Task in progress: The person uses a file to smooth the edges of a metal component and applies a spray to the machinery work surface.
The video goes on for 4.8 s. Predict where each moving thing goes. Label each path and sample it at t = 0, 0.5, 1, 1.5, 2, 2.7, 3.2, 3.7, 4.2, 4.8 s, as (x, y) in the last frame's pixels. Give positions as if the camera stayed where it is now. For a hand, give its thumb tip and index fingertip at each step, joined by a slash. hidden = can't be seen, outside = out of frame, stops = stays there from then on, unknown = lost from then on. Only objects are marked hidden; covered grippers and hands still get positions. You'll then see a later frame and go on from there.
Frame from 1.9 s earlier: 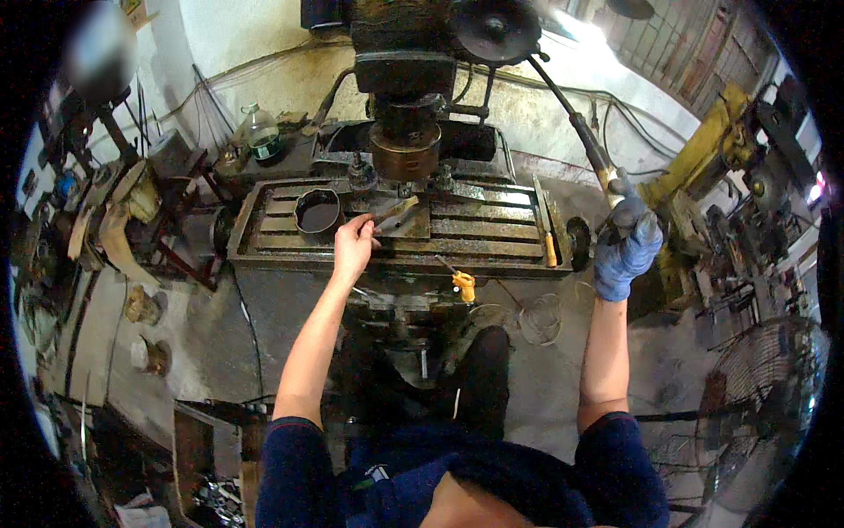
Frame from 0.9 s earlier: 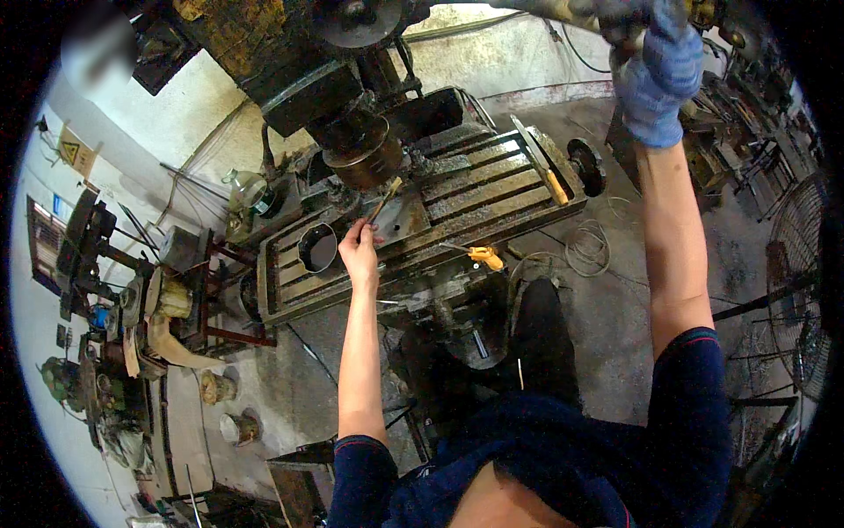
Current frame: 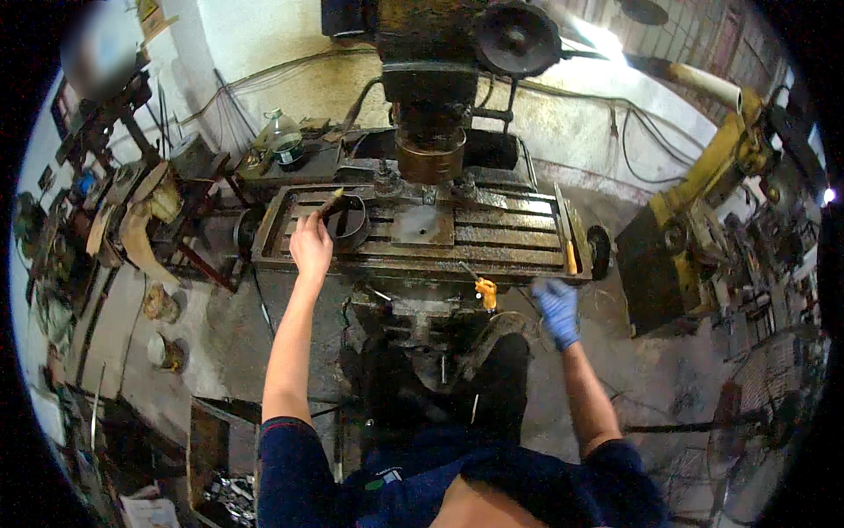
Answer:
yellow air blow gun with metal nozzle: (485, 290) (486, 288) (467, 256) (459, 260) (408, 360) (411, 370) (405, 372) (406, 376) (400, 378) (425, 350)
small shiny metal component: hidden hidden (290, 321) (325, 330) (365, 339) hidden hidden hidden hidden hidden
small shiny metal component: hidden hidden hidden hidden hidden hidden hidden hidden (179, 393) (355, 312)
left hand: (320, 222)/(315, 214) (291, 258)/(280, 247) (291, 324)/(288, 310) (319, 325)/(319, 317) (357, 335)/(363, 322) (215, 480)/(206, 477) (227, 475)/(222, 477) (226, 470)/(220, 471) (174, 396)/(168, 386) (352, 314)/(352, 303)
right hand: (534, 289)/(535, 285) (474, 301)/(482, 298) (474, 281)/(498, 274) (460, 282)/(489, 277) (417, 377)/(446, 370) (426, 387)/(436, 375) (419, 393)/(426, 375) (417, 397)/(427, 378) (409, 400)/(415, 379) (429, 371)/(453, 362)

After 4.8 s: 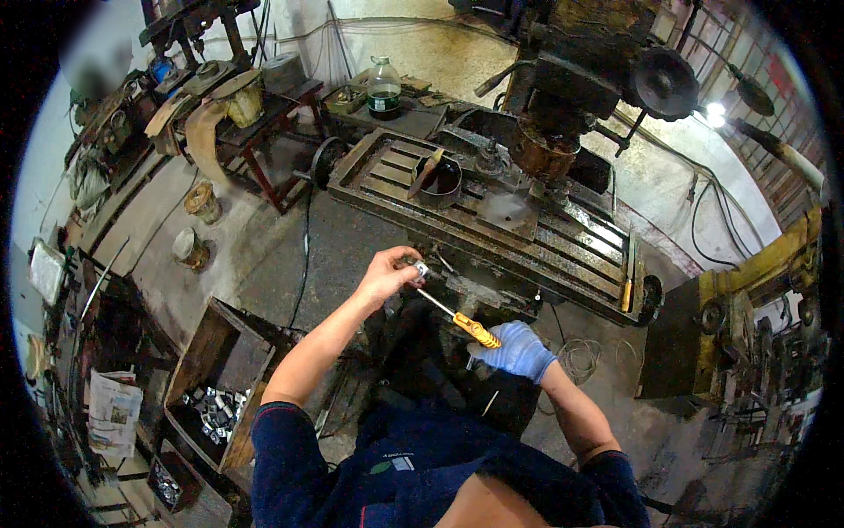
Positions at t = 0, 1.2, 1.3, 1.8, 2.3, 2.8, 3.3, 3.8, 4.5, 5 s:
long machine feed lever: (762, 139) (762, 139) (762, 139) (762, 139) (762, 139) (739, 170) (722, 185) (714, 208) (703, 209) (708, 204)
yellow air blow gun with metal nozzle: (475, 330) (541, 296) stops
small shiny metal component: (522, 186) (522, 186) (522, 186) hidden hidden hidden hidden (442, 223) (201, 380) hidden
small shiny metal component: (419, 271) (511, 205) (511, 205) (524, 192) (521, 185) (518, 184) (521, 186) hidden hidden hidden
left hand: (415, 271)/(419, 260) (504, 209)/(504, 201) (503, 208)/(504, 200) (516, 200)/(516, 192) (515, 195)/(504, 184) (513, 193)/(499, 184) (514, 192)/(498, 187) (447, 235)/(449, 223) (208, 384)/(198, 379) (211, 380)/(209, 379)
right hand: (471, 351)/(494, 352) (550, 316)/(555, 315) (557, 328)/(563, 325) (584, 339)/(587, 336) (686, 277)/(690, 263) (800, 246)/(793, 223) (761, 273)/(747, 258) (737, 278)/(733, 263) (715, 266)/(722, 266) (720, 277)/(725, 267)

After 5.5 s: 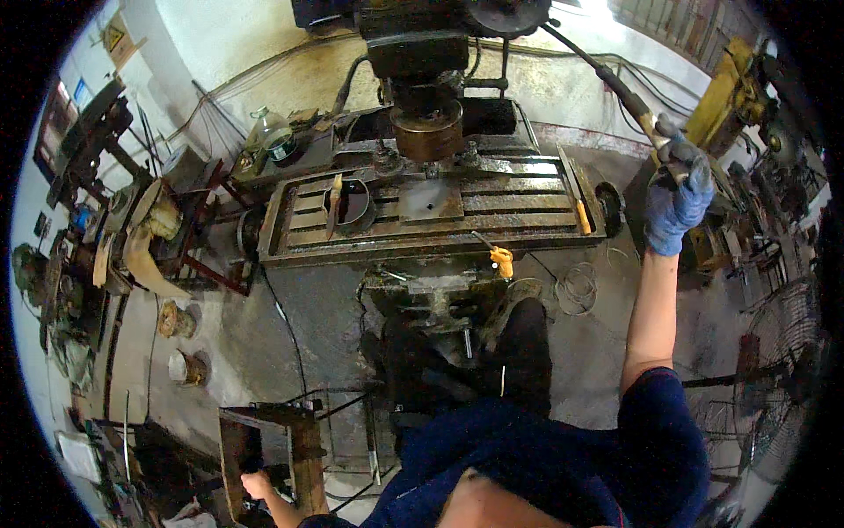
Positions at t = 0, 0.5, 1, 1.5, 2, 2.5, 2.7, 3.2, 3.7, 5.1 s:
long machine feed lever: (622, 92) (628, 74) (668, 25) outside stops
yellow air blow gun with metal nozzle: (501, 260) (501, 260) (501, 260) (497, 258) (558, 238) (467, 204) (460, 189) (479, 309) (504, 233) (500, 257)
small shiny metal component: hidden (266, 437) (211, 419) (243, 342) (296, 303) (296, 327) (302, 329) (394, 289) (407, 239) (423, 173)
left hand: (255, 471)/(250, 476) (277, 438)/(263, 437) (201, 417)/(208, 418) (226, 343)/(228, 332) (283, 305)/(284, 307) (284, 322)/(286, 328) (289, 320)/(294, 326) (383, 281)/(382, 285) (409, 247)/(403, 239) (421, 179)/(406, 171)
right hand: (698, 164)/(673, 145) (707, 140)/(690, 119) (743, 49)/(727, 35) (495, 269)/(494, 268) (536, 256)/(546, 239) (473, 223)/(486, 219) (464, 207)/(478, 203) (488, 333)/(512, 320) (501, 253)/(502, 244) (737, 47)/(725, 11)

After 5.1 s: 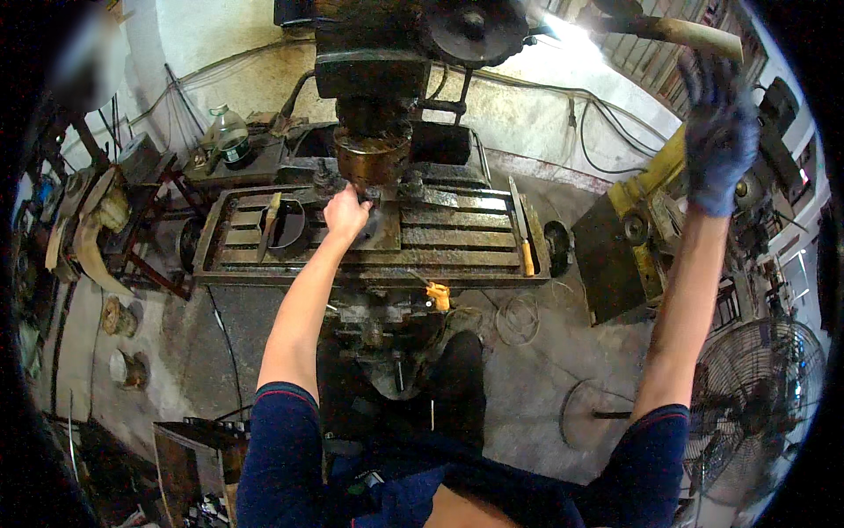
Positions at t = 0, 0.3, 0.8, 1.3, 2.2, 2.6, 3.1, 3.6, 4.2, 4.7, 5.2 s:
small wooden-handled oil brush: (269, 223) (269, 223) (269, 223) (269, 223) (354, 197) (361, 207) (372, 215) (367, 215) (365, 212) (369, 201) (338, 200)
long machine feed lever: (649, 26) (632, 89) (601, 115) (592, 121) (595, 127) (585, 135) (577, 143) (579, 144) (598, 132) (614, 93) (631, 64)
left hand: (368, 204)/(354, 193) (376, 203)/(361, 198) (366, 204)/(355, 193) (269, 254)/(256, 219) (351, 202)/(350, 198) (348, 212)/(349, 207) (352, 222)/(355, 217) (347, 227)/(351, 219) (345, 227)/(347, 217) (351, 216)/(353, 209) (321, 221)/(321, 211)
right hand: (741, 109)/(736, 68) (755, 173)/(729, 146) (690, 203)/(664, 200) (682, 220)/(653, 198) (682, 219)/(650, 231) (660, 234)/(635, 242) (641, 249)/(609, 234) (640, 240)/(612, 237) (662, 206)/(650, 187) (709, 155)/(694, 130) (735, 73)/(726, 52)

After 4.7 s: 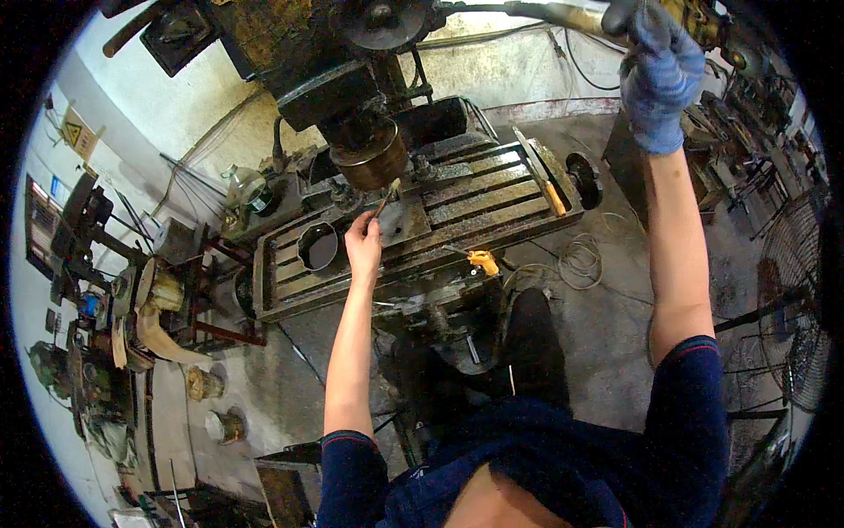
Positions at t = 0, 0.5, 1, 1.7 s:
small wooden-handled oil brush: (385, 201) (356, 210) (311, 246) (313, 247)
long machine feed lever: (538, 11) outside outside outside
yellow air blow gun with metal nozzle: (483, 261) (483, 261) (483, 261) (510, 240)
left hand: (374, 220)/(374, 213) (348, 234)/(345, 226) (316, 266)/(307, 258) (370, 335)/(368, 321)
right hand: (642, 22)/(619, 6) outside (510, 262)/(512, 251) (494, 263)/(502, 240)

